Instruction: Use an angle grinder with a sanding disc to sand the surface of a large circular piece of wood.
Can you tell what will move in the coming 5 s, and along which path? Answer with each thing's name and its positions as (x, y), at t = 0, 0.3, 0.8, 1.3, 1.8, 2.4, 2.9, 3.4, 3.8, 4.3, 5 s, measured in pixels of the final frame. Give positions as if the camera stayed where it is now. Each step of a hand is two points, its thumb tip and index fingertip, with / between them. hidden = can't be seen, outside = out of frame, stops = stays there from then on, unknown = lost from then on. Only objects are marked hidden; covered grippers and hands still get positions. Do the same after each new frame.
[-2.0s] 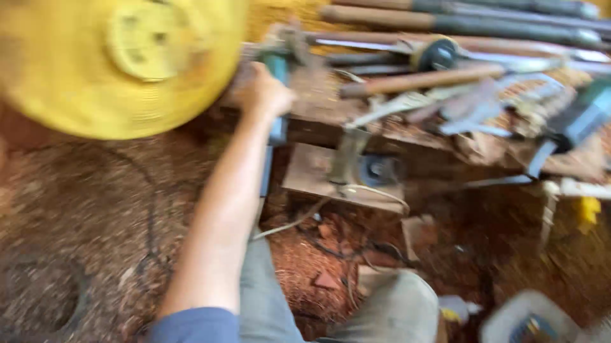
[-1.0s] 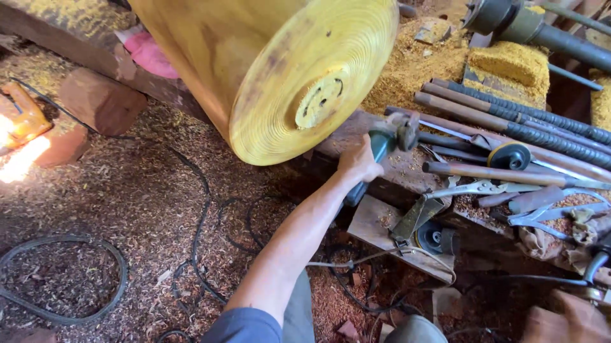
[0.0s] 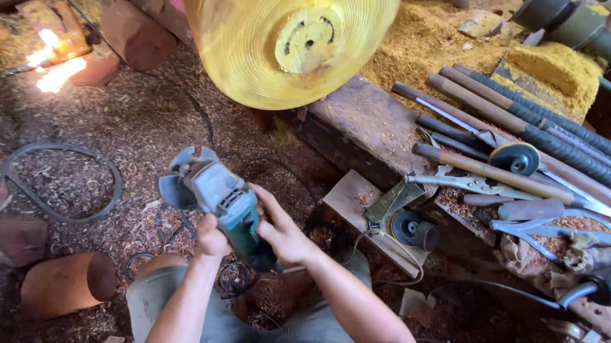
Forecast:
green and grey angle grinder: (229, 205) (246, 175) (278, 144) (291, 122) (294, 113) (291, 115) (292, 111) (297, 111) (300, 109) (301, 106) (308, 135)
left hand: (209, 218)/(246, 195) (231, 186)/(259, 170) (259, 148)/(290, 141) (279, 126)/(293, 118) (281, 116)/(295, 102) (279, 121)/(291, 113) (280, 117)/(292, 106) (284, 115)/(294, 104) (289, 113)/(298, 105) (291, 109)/(296, 98) (303, 139)/(306, 123)
right hand: (255, 229)/(257, 185) (266, 197)/(260, 161) (268, 168)/(291, 133) (266, 142)/(299, 116) (270, 134)/(305, 111) (266, 133)/(298, 110) (268, 130)/(299, 109) (272, 128)/(303, 111) (276, 124)/(305, 109) (280, 124)/(308, 108) (295, 154)/(316, 137)

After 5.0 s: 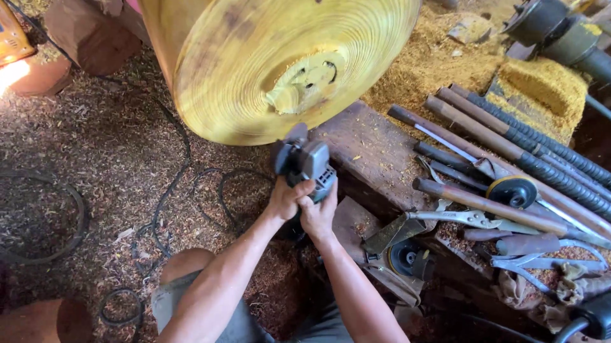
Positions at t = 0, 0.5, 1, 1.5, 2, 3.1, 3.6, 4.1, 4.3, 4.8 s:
green and grey angle grinder: (314, 174) (290, 158) (298, 153) (286, 173) (291, 146) (297, 149) (306, 141) (321, 159) (287, 159) (290, 145)
left hand: (311, 185)/(309, 157) (279, 168)/(281, 137) (288, 161)/(295, 142) (271, 185)/(290, 161) (271, 157)/(291, 134) (280, 158)/(295, 141) (290, 152)/(304, 134) (310, 169)/(314, 142) (271, 174)/(283, 146) (272, 161)/(291, 137)
right hand: (302, 200)/(320, 172) (271, 189)/(293, 152) (281, 183)/(302, 151) (267, 205)/(305, 162) (264, 182)/(306, 137) (272, 182)/(307, 144) (281, 175)/(318, 137) (302, 185)/(325, 152) (270, 193)/(305, 143) (269, 183)/(307, 130)

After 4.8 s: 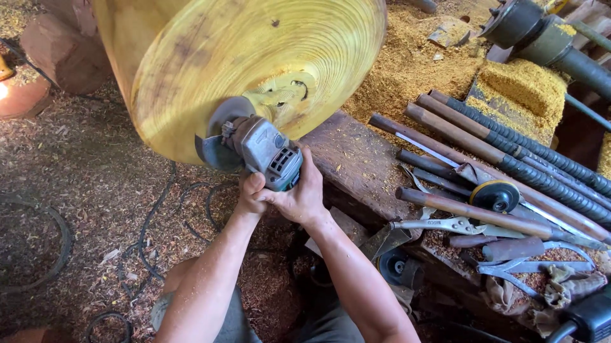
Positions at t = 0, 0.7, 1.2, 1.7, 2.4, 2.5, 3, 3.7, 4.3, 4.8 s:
green and grey angle grinder: (273, 159) (306, 151) (274, 154) (288, 144) (307, 163) (296, 172) (272, 165) (305, 150) (256, 181) (267, 164)
left hand: (256, 176)/(276, 149) (290, 165)/(290, 130) (258, 172)/(270, 144) (270, 159)/(283, 129) (302, 175)/(305, 145) (289, 184)/(291, 156) (257, 177)/(270, 154) (295, 161)/(299, 136) (241, 196)/(254, 170) (254, 176)/(264, 145)
right hand: (252, 199)/(289, 143) (277, 191)/(308, 148) (250, 196)/(286, 141) (262, 184)/(295, 137) (287, 188)/(309, 157) (277, 200)/(301, 164) (251, 202)/(280, 155) (283, 184)/(306, 151) (234, 214)/(266, 167) (244, 198)/(273, 156)

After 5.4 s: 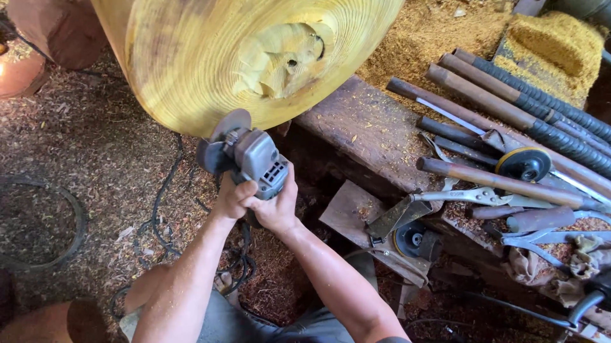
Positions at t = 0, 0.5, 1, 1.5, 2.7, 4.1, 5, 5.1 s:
green and grey angle grinder: (264, 169) (272, 154) (287, 153) (294, 161) (293, 148) (296, 152) (286, 149) (290, 147)
left hand: (250, 185)/(257, 148) (257, 167)/(269, 139) (272, 165)/(281, 139) (280, 175)/(286, 141) (280, 161)/(288, 138) (286, 163)/(290, 142) (275, 164)/(287, 150) (277, 162)/(288, 146)
right hand: (243, 206)/(270, 159) (248, 188)/(278, 148) (264, 184)/(291, 147) (272, 193)/(296, 151) (274, 182)/(299, 142) (279, 182)/(300, 144) (268, 186)/(291, 143) (270, 184)/(293, 142)

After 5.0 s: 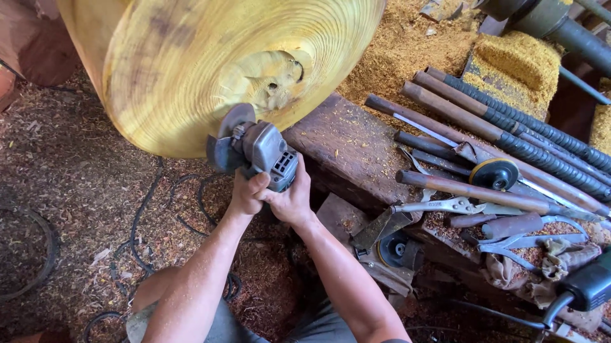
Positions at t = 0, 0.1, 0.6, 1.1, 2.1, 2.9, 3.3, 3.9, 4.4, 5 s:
green and grey angle grinder: (274, 160) (278, 158) (289, 151) (280, 167) (294, 157) (300, 147) (271, 168) (289, 155) (302, 149) (277, 164)
left hand: (263, 176)/(274, 161) (265, 173)/(275, 157) (281, 164)/(280, 136) (271, 183)/(273, 150) (284, 171)/(283, 140) (290, 163)/(291, 137) (261, 181)/(268, 155) (279, 168)/(281, 144) (294, 161)/(293, 136) (267, 179)/(275, 163)
right hand: (257, 198)/(278, 154) (259, 196)/(280, 153) (269, 185)/(291, 148) (265, 203)/(286, 159) (274, 191)/(294, 150) (278, 184)/(297, 147) (257, 203)/(276, 159) (273, 189)/(292, 152) (285, 182)/(303, 146) (261, 201)/(281, 158)

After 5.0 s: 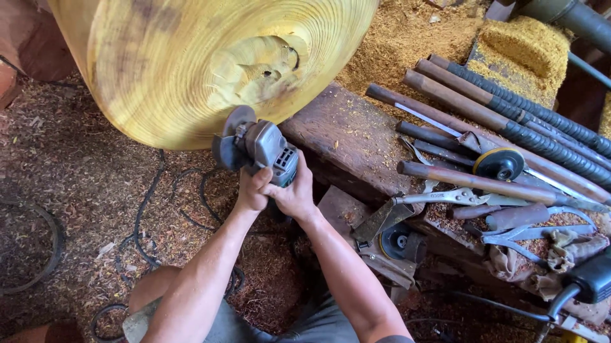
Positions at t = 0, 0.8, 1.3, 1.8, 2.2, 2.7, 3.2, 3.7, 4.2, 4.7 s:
green and grey angle grinder: (276, 156) (296, 141) (270, 158) (285, 147) (299, 137) (272, 162) (290, 149) (310, 144) (261, 153) (280, 136)
left hand: (266, 171)/(274, 155) (290, 154)/(292, 134) (264, 172)/(273, 148) (276, 161)/(282, 143) (293, 151)/(289, 122) (264, 175)/(271, 152) (281, 160)/(286, 143) (302, 154)/(307, 139) (250, 169)/(263, 146) (268, 152)/(277, 125)
right hand: (259, 193)/(280, 149) (284, 175)/(299, 137) (260, 193)/(280, 151) (268, 183)/(288, 144) (281, 172)/(298, 133) (259, 196)/(278, 155) (274, 179)/(292, 146) (292, 173)/(309, 143) (239, 191)/(273, 139) (258, 174)/(286, 133)

